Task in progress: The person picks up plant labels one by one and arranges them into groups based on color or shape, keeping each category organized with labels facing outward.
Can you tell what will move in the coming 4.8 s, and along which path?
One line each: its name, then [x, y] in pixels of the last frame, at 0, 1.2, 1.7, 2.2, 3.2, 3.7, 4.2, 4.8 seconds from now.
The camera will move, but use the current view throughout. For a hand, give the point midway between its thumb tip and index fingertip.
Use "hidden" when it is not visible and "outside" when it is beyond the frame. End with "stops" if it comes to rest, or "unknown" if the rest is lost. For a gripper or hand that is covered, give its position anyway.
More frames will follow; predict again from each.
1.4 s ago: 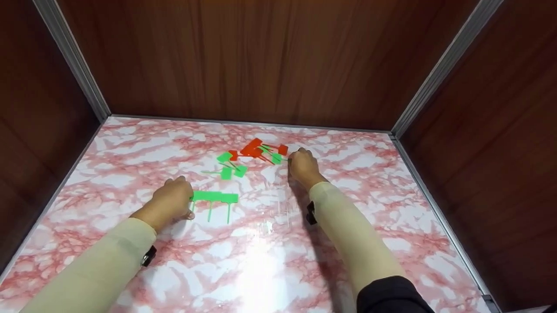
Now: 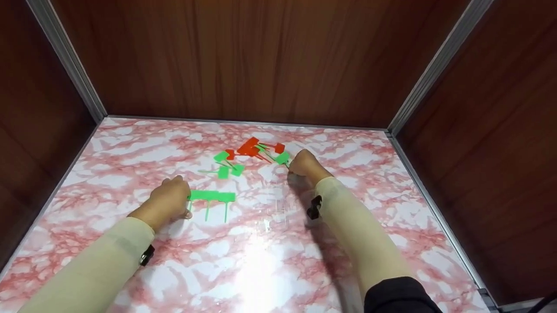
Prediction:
green plant label: [282, 158] [277, 162] [272, 170] [264, 179] [250, 193] [245, 194] stops
right hand: [298, 166] [281, 171] [276, 179] [269, 189] [254, 205] [250, 207] stops

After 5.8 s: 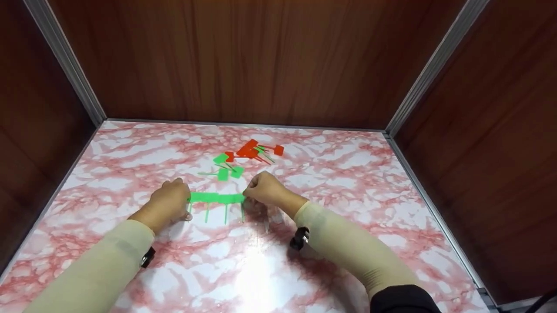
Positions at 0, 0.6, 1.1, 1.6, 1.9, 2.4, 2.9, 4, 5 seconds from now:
green plant label: [261, 150] [261, 150] [261, 150] [260, 150] [262, 152] [265, 155] [267, 155] [276, 157] [275, 168]
right hand: [250, 193] [279, 164] [279, 160] [282, 160] [283, 163] [283, 162] [281, 159] [290, 165] [281, 178]

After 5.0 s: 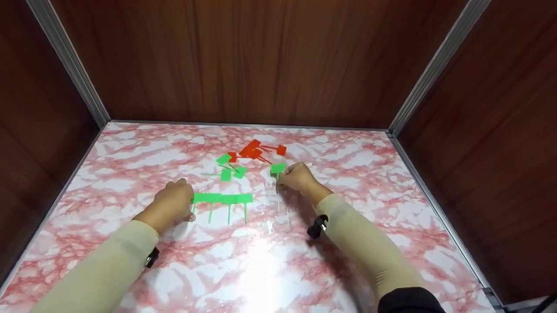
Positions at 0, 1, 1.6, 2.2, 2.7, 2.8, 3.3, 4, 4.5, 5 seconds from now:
green plant label: [278, 169] [265, 186] [261, 194] stops
right hand: [284, 179] [271, 195] [267, 203] [267, 206] [267, 209] [267, 209] [267, 209] [261, 191] [249, 173] [244, 165]

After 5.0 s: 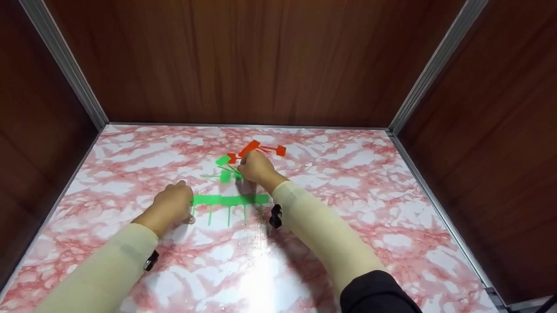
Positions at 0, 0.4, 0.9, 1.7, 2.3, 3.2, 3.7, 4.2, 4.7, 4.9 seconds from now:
green plant label: [223, 161] [223, 161] [222, 161] [223, 162] [233, 156] [258, 152] [268, 157] [272, 165] [276, 176] [278, 180]
right hand: [243, 166] [240, 164] [238, 164] [244, 171] [254, 168] [266, 168] [272, 172] [277, 178] [282, 190] [284, 193]

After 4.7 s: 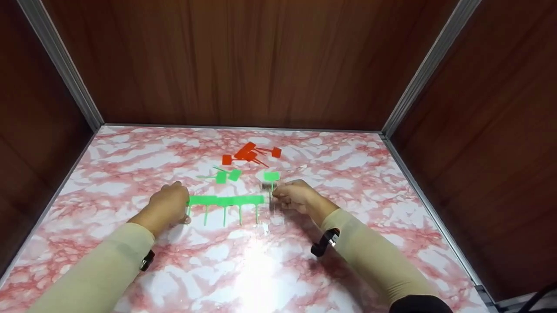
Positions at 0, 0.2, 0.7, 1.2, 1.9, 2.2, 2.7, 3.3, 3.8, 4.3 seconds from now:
green plant label: [272, 177] [274, 180] [273, 187] [272, 196] stops
right hand: [277, 190] [279, 194] [280, 201] [280, 206] [279, 213] [279, 214] [278, 213] [266, 191] [240, 185] [232, 176]

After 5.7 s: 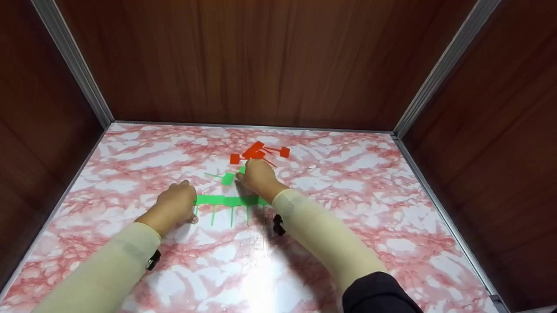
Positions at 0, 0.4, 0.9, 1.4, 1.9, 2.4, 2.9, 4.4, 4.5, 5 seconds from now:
green plant label: [243, 170] [242, 170] [246, 171] [248, 171] [252, 168] [254, 167] [260, 168] [299, 189] [299, 190] [299, 197]
right hand: [247, 177] [249, 180] [256, 179] [262, 178] [266, 174] [262, 174] [267, 176] [305, 195] [306, 197] [304, 203]

